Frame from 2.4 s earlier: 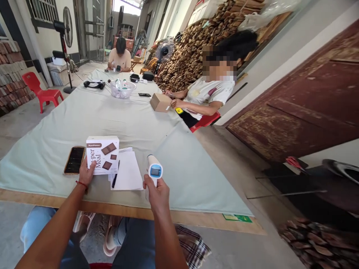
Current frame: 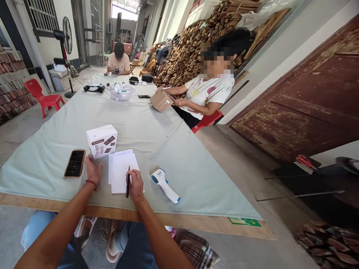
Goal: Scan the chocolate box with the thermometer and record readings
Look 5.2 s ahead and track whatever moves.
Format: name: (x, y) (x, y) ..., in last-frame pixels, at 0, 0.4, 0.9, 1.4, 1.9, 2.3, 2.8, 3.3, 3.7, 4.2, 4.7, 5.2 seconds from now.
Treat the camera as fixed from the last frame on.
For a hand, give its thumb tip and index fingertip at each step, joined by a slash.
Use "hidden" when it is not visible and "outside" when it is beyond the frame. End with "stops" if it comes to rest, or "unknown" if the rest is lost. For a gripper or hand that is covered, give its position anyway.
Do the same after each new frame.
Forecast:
black pen: (128, 182) (137, 182) (138, 182) (129, 185) (128, 185) (127, 186) (127, 185) (126, 185) stops
left hand: (102, 163)/(92, 154) (114, 184)/(111, 169) (114, 187)/(114, 172) (115, 190)/(115, 175) (115, 192)/(115, 175) (115, 191)/(115, 175) (115, 191)/(114, 176) (114, 189)/(115, 177) stops
right hand: (129, 175)/(125, 173) (132, 175)/(128, 171) (127, 178)/(125, 178) (119, 184)/(119, 183) stops

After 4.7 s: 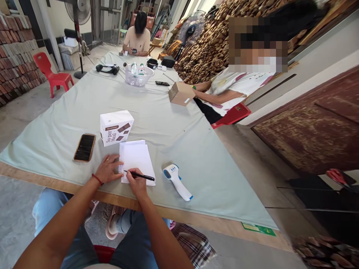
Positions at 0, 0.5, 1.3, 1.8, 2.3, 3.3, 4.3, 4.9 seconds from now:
white chocolate box: (117, 128) (117, 128) (117, 128) (117, 128) (117, 128) (114, 127) (117, 147) (117, 146)
white and blue infrared thermometer: (177, 182) (177, 182) (177, 182) (177, 182) (177, 182) (174, 175) (131, 155) (127, 149)
black pen: (140, 176) (139, 175) (139, 175) (141, 176) (144, 178) (146, 167) stops
left hand: (122, 175)/(123, 165) (122, 175)/(123, 165) (122, 175)/(123, 165) (121, 175)/(123, 165) (121, 175)/(123, 164) (111, 139)/(103, 129) (108, 154)/(106, 147) (109, 151)/(109, 149)
right hand: (128, 172)/(127, 173) (127, 172)/(127, 173) (127, 172)/(127, 173) (129, 172)/(128, 173) (133, 171)/(132, 172) (168, 176)/(176, 168) (124, 160)/(123, 166) (119, 153)/(120, 159)

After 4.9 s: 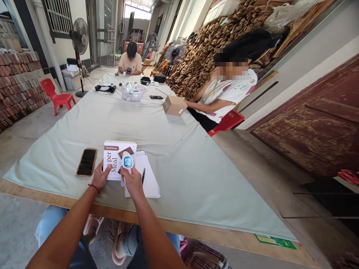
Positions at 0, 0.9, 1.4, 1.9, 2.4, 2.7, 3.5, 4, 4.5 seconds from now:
white chocolate box: (119, 160) (119, 160) (119, 160) (119, 160) (119, 161) (119, 161) (119, 160) (117, 138) (117, 137)
white and blue infrared thermometer: (127, 162) (128, 162) (128, 163) (128, 164) (139, 182) (158, 195) (162, 197) (164, 196) (159, 195)
left hand: (111, 165)/(112, 163) (111, 165)/(111, 161) (111, 165)/(111, 161) (111, 165)/(110, 162) (111, 166)/(110, 162) (110, 165)/(109, 162) (112, 166)/(109, 162) (112, 148)/(103, 142) (112, 159)/(104, 148)
right hand: (121, 167)/(122, 172) (122, 166)/(123, 174) (121, 166)/(123, 173) (121, 168)/(123, 174) (130, 185)/(132, 192) (148, 197)/(149, 203) (151, 197)/(146, 196) (154, 198)/(149, 196) (148, 196)/(146, 203)

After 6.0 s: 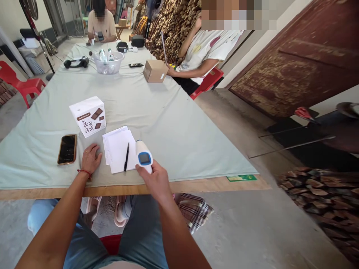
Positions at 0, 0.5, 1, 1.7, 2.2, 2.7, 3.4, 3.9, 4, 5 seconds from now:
white and blue infrared thermometer: (144, 158) (163, 149) (163, 153) stops
black pen: (127, 157) (127, 157) (115, 158) (112, 164) (112, 164) (114, 161) stops
left hand: (101, 152)/(101, 147) (111, 166)/(106, 146) (114, 172)/(110, 151) (117, 169)/(113, 152) stops
right hand: (139, 162)/(140, 161) (150, 149)/(150, 144) (132, 152)/(131, 154) (120, 162)/(121, 161) (118, 163)/(119, 164) stops

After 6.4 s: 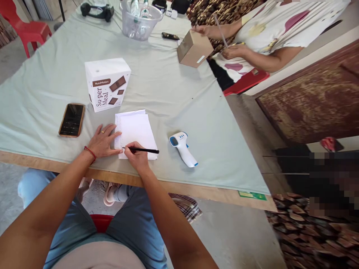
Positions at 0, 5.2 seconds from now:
black pen: (141, 149) (150, 138)
left hand: (121, 151)/(120, 134) (105, 104)/(89, 94)
right hand: (126, 148)/(126, 150) (144, 136)/(143, 135)

